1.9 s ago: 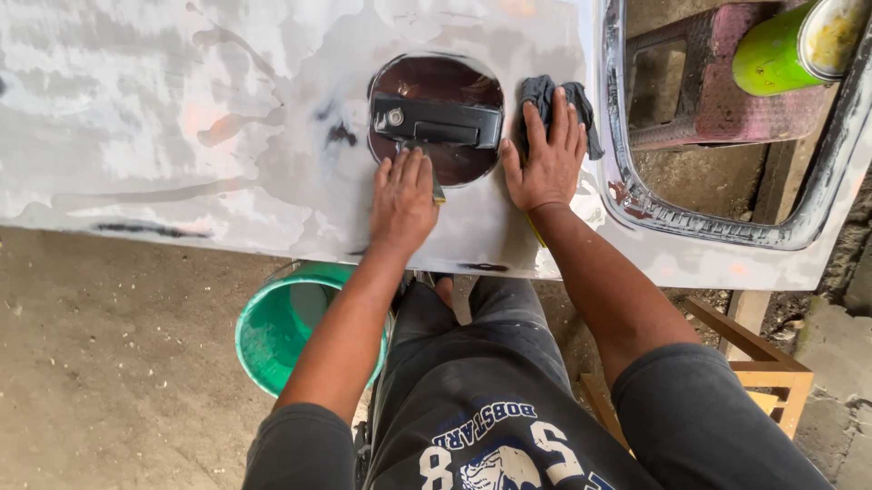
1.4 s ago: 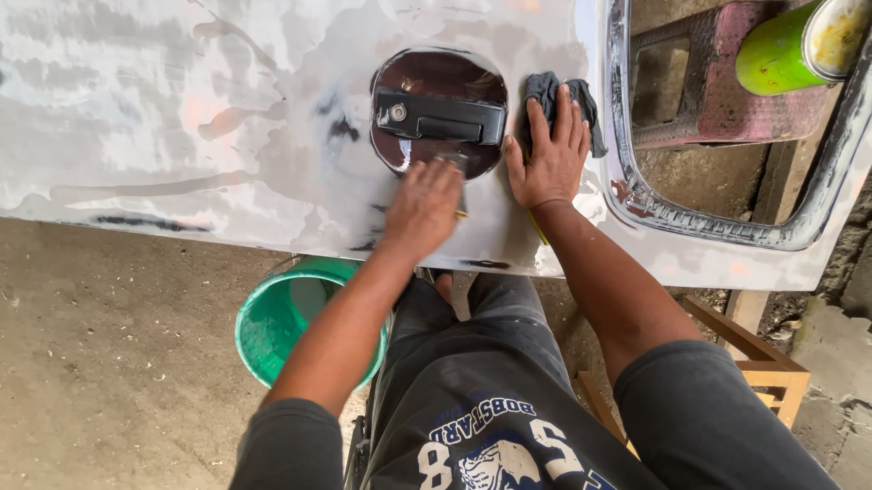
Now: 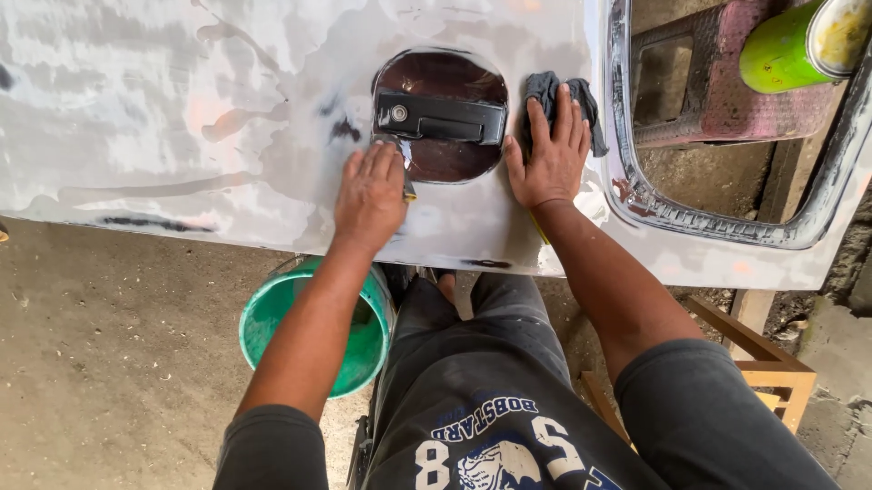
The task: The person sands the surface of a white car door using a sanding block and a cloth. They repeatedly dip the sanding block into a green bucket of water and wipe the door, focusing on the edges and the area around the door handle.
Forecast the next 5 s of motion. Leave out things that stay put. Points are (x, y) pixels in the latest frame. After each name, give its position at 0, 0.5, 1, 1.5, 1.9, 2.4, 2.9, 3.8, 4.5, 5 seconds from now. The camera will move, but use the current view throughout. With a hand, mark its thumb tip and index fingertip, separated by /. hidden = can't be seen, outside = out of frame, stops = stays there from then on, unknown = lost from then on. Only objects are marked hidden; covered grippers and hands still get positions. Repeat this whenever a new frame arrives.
sandpaper-wrapped yellow sanding block: (399, 169) (439, 189) (451, 187) (439, 180) (429, 177) (476, 188) (469, 180) (474, 182) (471, 190) (483, 187)
dark gray and yellow cloth: (560, 108) (540, 107) stops
left hand: (398, 189)/(406, 161) (434, 199)/(436, 167) (449, 204)/(447, 167) (435, 188)/(437, 161) (437, 195)/(437, 164) (471, 203)/(472, 172) (481, 207)/(477, 165) (481, 207)/(479, 164) (473, 207)/(476, 174) (480, 203)/(484, 173)
right hand: (509, 139)/(534, 101) (494, 154)/(507, 112) (494, 153)/(508, 108) (493, 150)/(505, 105) (495, 149)/(508, 106) (499, 151)/(507, 110) stops

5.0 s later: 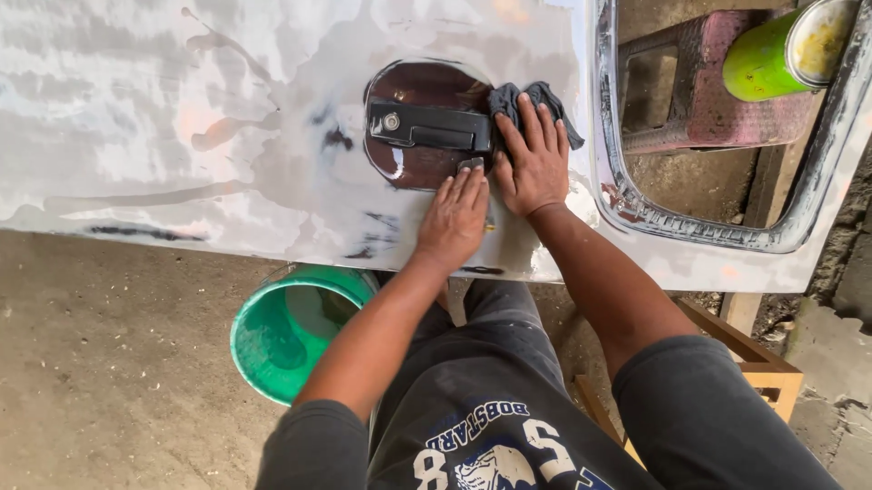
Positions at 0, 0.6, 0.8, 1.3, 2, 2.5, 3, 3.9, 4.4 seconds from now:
sandpaper-wrapped yellow sanding block: (478, 193) (402, 191) (460, 200) (400, 187) (405, 195) (404, 180) (452, 189) stops
left hand: (476, 209)/(479, 179) (412, 202)/(412, 174) (454, 212)/(457, 183) (403, 200)/(409, 173) (393, 196)/(399, 169) (402, 197)/(412, 169) (458, 219)/(461, 179) (454, 205)/(453, 161) (459, 204)/(456, 160)

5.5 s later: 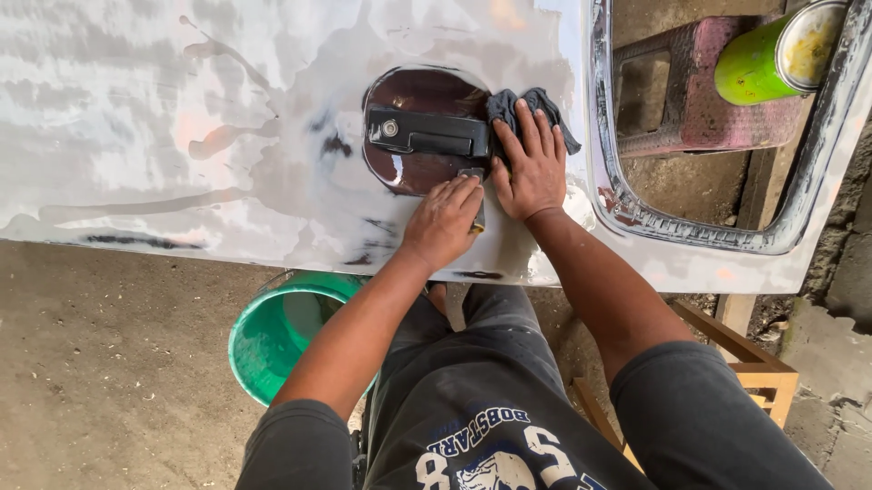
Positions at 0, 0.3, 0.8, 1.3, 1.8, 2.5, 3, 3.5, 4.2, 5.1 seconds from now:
sandpaper-wrapped yellow sanding block: (474, 199) (460, 202) (446, 200) (411, 188) (390, 178) (419, 201) (420, 200) (397, 186) (429, 210) (413, 211)
left hand: (470, 222)/(471, 183) (454, 226)/(462, 189) (427, 209)/(436, 179) (402, 198)/(405, 171) (387, 187)/(392, 165) (415, 208)/(415, 185) (407, 200)/(406, 178) (396, 198)/(395, 175) (418, 213)/(419, 188) (404, 220)/(412, 193)

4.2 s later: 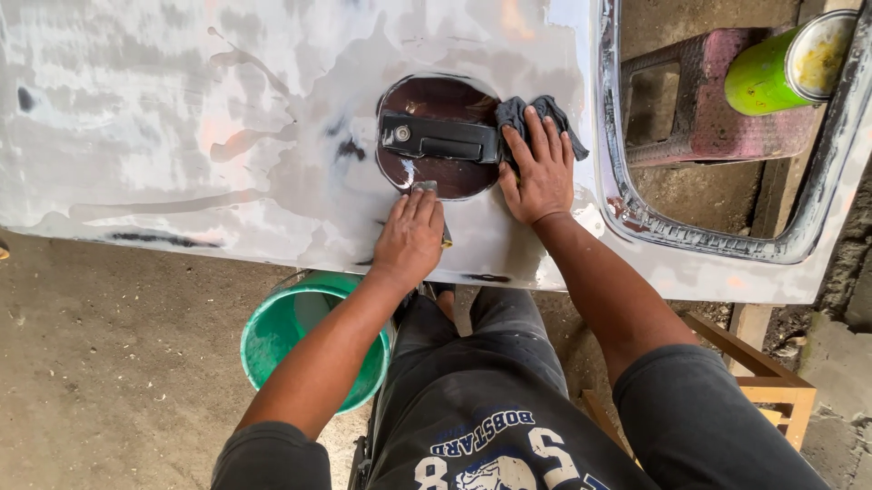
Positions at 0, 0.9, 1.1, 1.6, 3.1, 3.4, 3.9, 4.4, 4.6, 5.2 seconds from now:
sandpaper-wrapped yellow sanding block: (436, 212) (420, 213) (394, 198) (412, 210) (469, 198) (390, 197) (366, 204) (359, 209) (358, 212) (466, 199)
dark gray and yellow cloth: (537, 125) (538, 125) (538, 125) (539, 124) (539, 124) (491, 169) (447, 161) (379, 147) (426, 170) (548, 126)
left hand: (425, 215)/(427, 191) (410, 222)/(419, 195) (383, 209)/(395, 175) (405, 230)/(420, 196) (464, 225)/(475, 188) (396, 224)/(387, 184) (377, 218)/(365, 189) (370, 218)/(356, 192) (368, 224)/(354, 197) (458, 211)/(461, 180)
right hand: (506, 166)/(508, 126) (506, 166)/(509, 127) (506, 167)/(508, 127) (507, 167)/(509, 128) (505, 171)/(509, 130) (480, 201)/(479, 168) (421, 193)/(427, 155) (369, 202)/(355, 162) (405, 199)/(406, 163) (503, 156)/(525, 121)

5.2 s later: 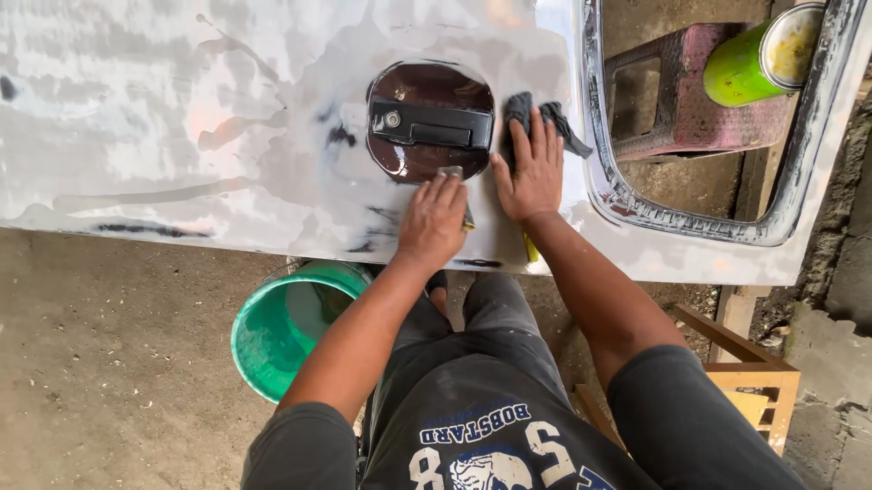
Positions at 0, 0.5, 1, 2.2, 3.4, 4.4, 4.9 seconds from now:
sandpaper-wrapped yellow sanding block: (459, 197) (418, 183) (467, 196) (463, 198) (453, 198) (414, 207) (466, 212)
left hand: (452, 209)/(454, 178) (423, 211)/(428, 176) (474, 222)/(466, 183) (464, 210)/(463, 184) (457, 217)/(449, 185) (422, 225)/(418, 194) (463, 230)/(461, 196)

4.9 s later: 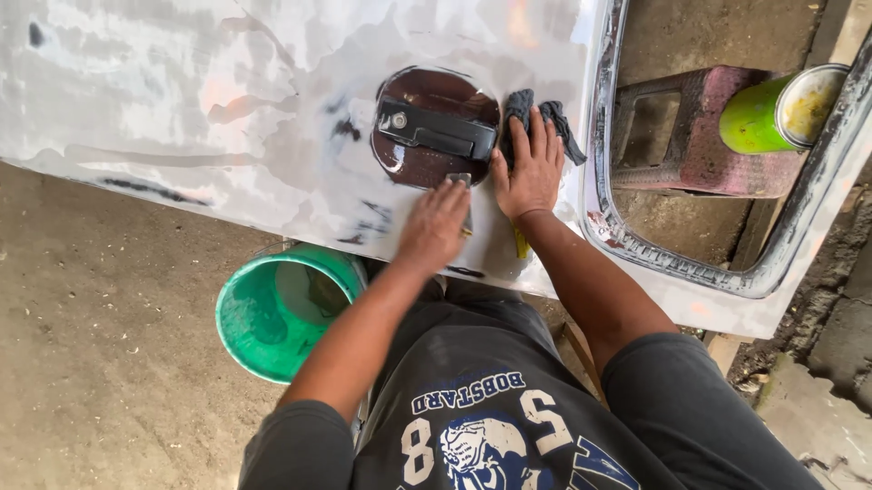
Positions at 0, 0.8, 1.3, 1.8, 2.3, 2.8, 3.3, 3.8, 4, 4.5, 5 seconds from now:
sandpaper-wrapped yellow sanding block: (462, 203) (428, 180) (389, 169) (370, 176) (443, 186) (445, 151) (507, 78) (495, 66) (494, 70) (471, 68) (467, 83)
dark gray and yellow cloth: (537, 124) (539, 121) (522, 133) (416, 146) (540, 132) (505, 114) (505, 114) (505, 114) (485, 111) (294, 61) (294, 27)
left hand: (457, 220)/(459, 186) (443, 204)/(442, 165) (385, 184)/(387, 154) (379, 200)/(367, 160) (448, 219)/(449, 176) (441, 143)/(451, 136) (417, 123)/(396, 96) (479, 197)/(483, 146) (531, 188)/(527, 134) (350, 115)/(325, 83) (370, 94)/(337, 53)
right hand: (496, 154)/(515, 118) (497, 152)/(516, 117) (490, 170)/(502, 137) (397, 192)/(390, 156) (521, 168)/(533, 145) (456, 178)/(461, 123) (495, 97)/(496, 85) (482, 78)/(496, 67) (485, 84)/(494, 74) (457, 80)/(466, 66) (459, 90)/(472, 78)

